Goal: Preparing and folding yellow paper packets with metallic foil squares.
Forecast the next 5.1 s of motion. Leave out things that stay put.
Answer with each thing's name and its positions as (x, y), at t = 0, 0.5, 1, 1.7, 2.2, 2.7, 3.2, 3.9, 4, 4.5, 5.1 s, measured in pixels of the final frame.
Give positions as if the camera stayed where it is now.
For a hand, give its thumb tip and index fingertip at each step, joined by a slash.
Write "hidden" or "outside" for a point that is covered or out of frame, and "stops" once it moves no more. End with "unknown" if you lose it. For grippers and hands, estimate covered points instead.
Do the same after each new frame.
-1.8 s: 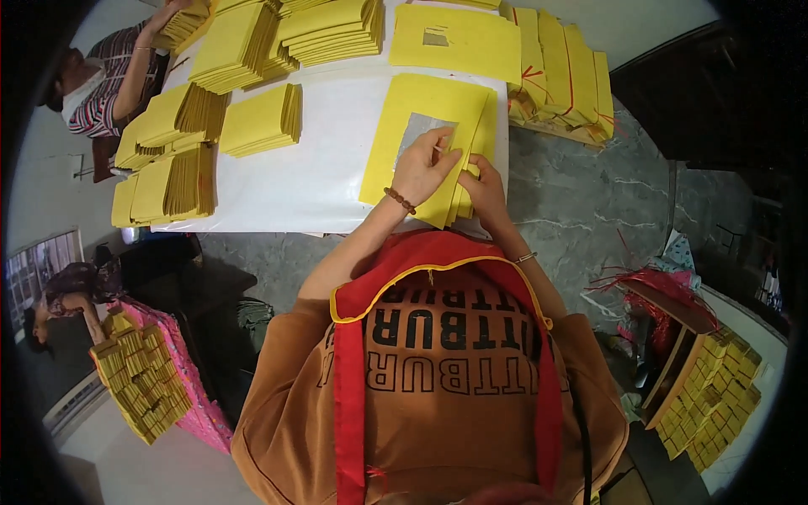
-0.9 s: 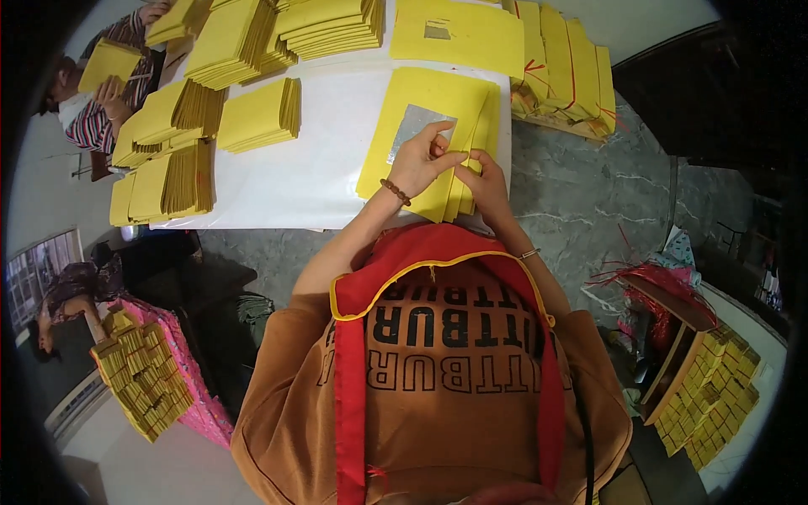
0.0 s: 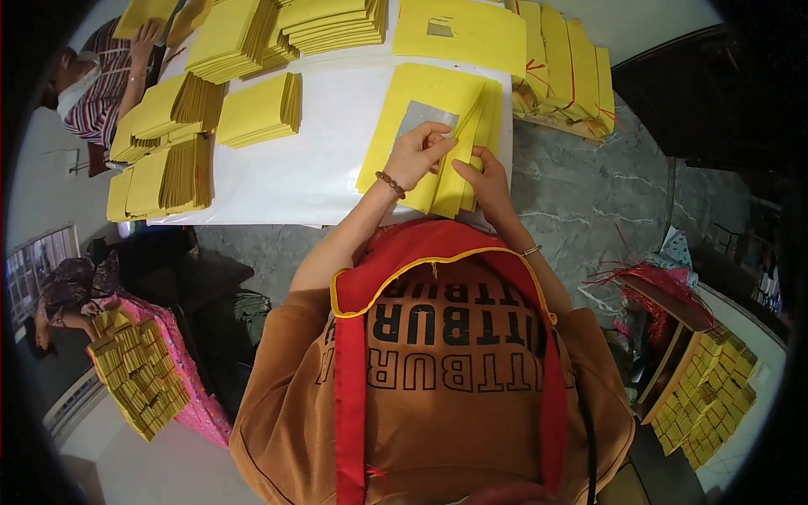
left hand: (452, 143)/(450, 133) (449, 136)/(449, 138) (455, 150)/(451, 134) (441, 143)/(435, 143) (438, 144)/(446, 121) (465, 149)/(450, 129) (468, 154)/(453, 129) (463, 150)/(451, 126) (462, 149)/(451, 126) (463, 152)/(449, 127) (444, 142)/(441, 129)
right hand: (457, 162)/(458, 153) (456, 163)/(457, 154) (458, 165)/(458, 154) (461, 159)/(458, 154) (473, 152)/(460, 153) (466, 158)/(459, 155) (465, 157)/(459, 157) (463, 162)/(459, 159) stops

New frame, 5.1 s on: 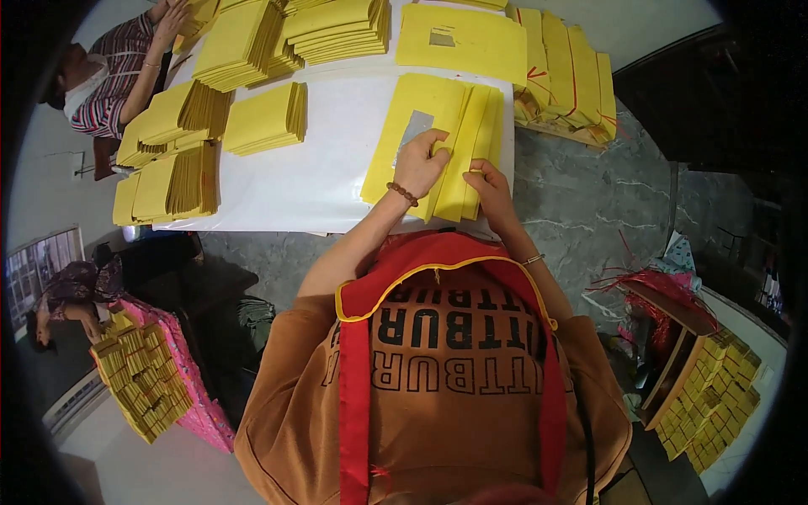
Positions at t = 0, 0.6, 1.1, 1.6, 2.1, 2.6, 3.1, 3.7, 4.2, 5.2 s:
left hand: (446, 151)/(443, 138) (446, 151)/(451, 125) (446, 151)/(454, 139) (466, 149)/(455, 142) (431, 141)/(434, 118) (444, 157)/(452, 141) (434, 153)/(440, 140) (429, 149)/(436, 139) (436, 153)/(442, 142) (441, 157)/(448, 151)
right hand: (467, 174)/(462, 170) (464, 172)/(461, 171) (464, 172)/(460, 172) (457, 176)/(455, 172) (479, 162)/(479, 144) (482, 160)/(471, 157) (476, 166)/(477, 141) (475, 165)/(470, 141) (472, 166)/(473, 146) (472, 170)/(488, 139)

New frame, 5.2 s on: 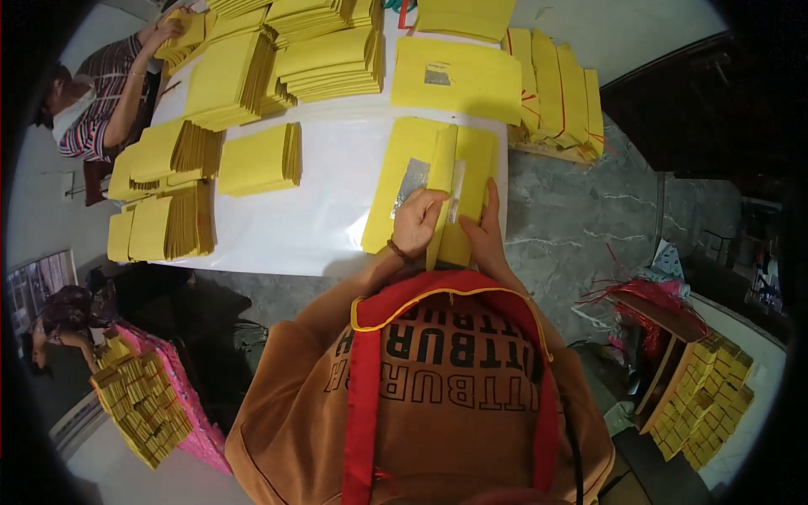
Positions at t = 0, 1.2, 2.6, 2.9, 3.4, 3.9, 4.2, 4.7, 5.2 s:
loose bunch of yellow foil sheets: (414, 186) (414, 192) (416, 191) (418, 192) (419, 192) (416, 196) (414, 193) (397, 196) (412, 190)
left hand: (438, 203)/(445, 197) (443, 207)/(448, 180) (442, 188)/(440, 187) (453, 190)/(446, 188) (465, 196)/(451, 179) (446, 198)/(441, 164) (445, 200)/(446, 181) (397, 189)/(398, 174) (448, 198)/(453, 184)
right hand: (467, 215)/(483, 182) (466, 213)/(468, 186) (460, 210)/(458, 211) stops

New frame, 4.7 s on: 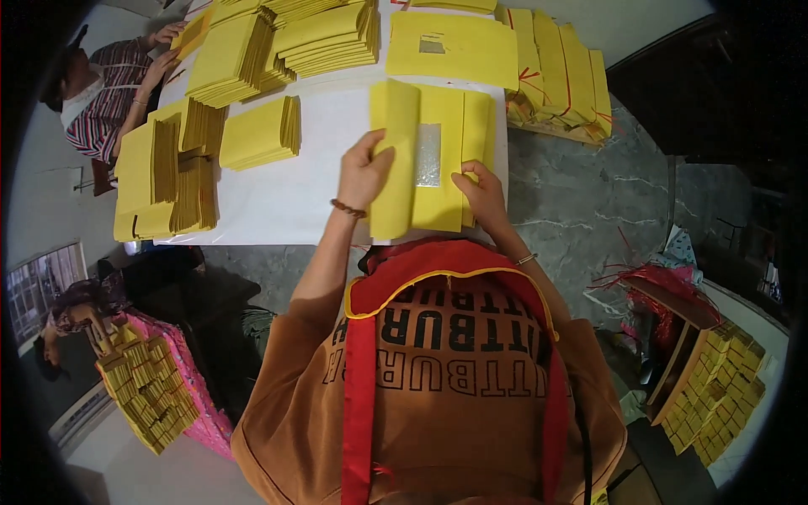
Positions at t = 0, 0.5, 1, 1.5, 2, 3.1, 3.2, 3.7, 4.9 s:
loose bunch of yellow foil sheets: (393, 159) (408, 153) (406, 152) (355, 152) (351, 161) (361, 175) (361, 174) (361, 174) (328, 192)
left hand: (392, 152)/(393, 138) (445, 159)/(450, 146) (450, 157)/(443, 149) (349, 161)/(332, 117) (351, 170)/(332, 123) (387, 181)/(391, 159) (387, 181)/(391, 158) (387, 183)/(390, 161) (366, 203)/(369, 161)

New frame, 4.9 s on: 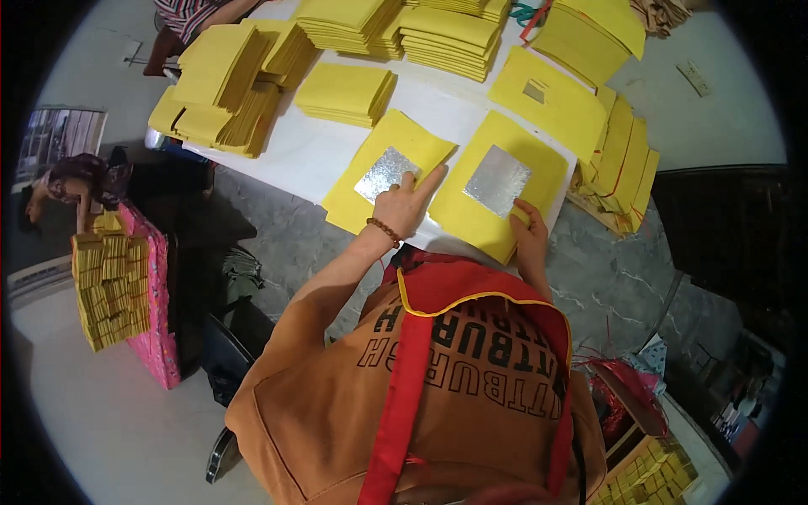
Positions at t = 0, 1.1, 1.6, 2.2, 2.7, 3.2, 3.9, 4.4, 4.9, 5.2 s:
thick stack of yellow foil sheets: (497, 181) (506, 186) (518, 197) stops
left hand: (417, 203)/(440, 167) (488, 161)/(482, 127) (499, 175)/(497, 134) (537, 216)/(537, 185) (534, 203)/(534, 185) (531, 197)/(533, 192) (522, 195)/(526, 188) (519, 198)/(521, 174) (522, 205)/(522, 171) (528, 234)/(543, 208)
right hand: (513, 217)/(514, 203) (522, 227)/(521, 209) (535, 236)/(536, 220) (527, 228)/(552, 198) (529, 218)/(534, 202) (536, 217)/(535, 202) (549, 220)/(534, 210) (551, 219)/(537, 208) (531, 222)/(535, 206) (544, 220)/(543, 206)

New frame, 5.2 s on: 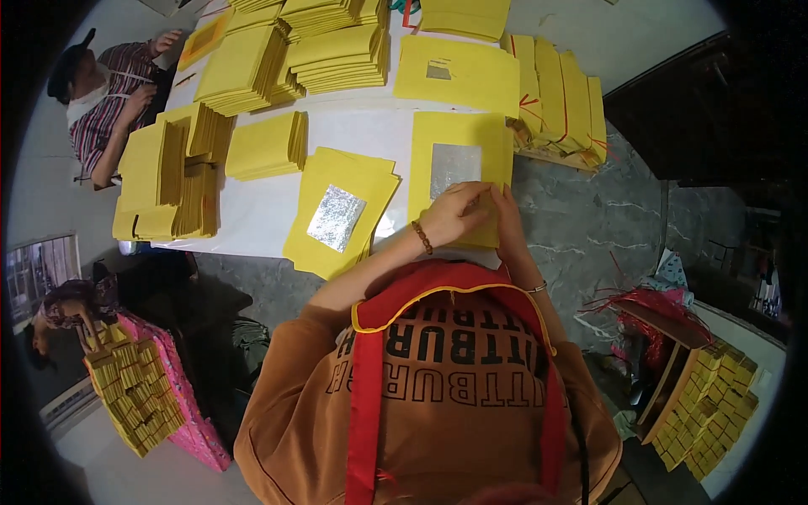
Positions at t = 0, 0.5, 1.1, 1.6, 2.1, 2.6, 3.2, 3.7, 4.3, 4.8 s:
thin bunch of yellow foil sheets: (456, 173) (419, 175) (441, 175) (455, 185) (452, 191) (452, 183) (461, 177) (459, 180) stops
left hand: (481, 210)/(486, 179) (387, 161)/(371, 140) (418, 190)/(407, 155) (431, 196)/(423, 156) (432, 204)/(422, 165) (431, 197)/(419, 161) (435, 189)/(422, 147) (454, 186)/(443, 152) (470, 186)/(463, 165) (447, 173)/(453, 174)
right hand: (492, 190)/(488, 177) (463, 213)/(460, 185) (521, 187)/(514, 175) (569, 189)/(548, 157) (569, 484)/outside (683, 389)/(691, 395) (506, 189)/(484, 182) (483, 192)/(472, 182) (507, 178)/(469, 166) (495, 180)/(469, 174)

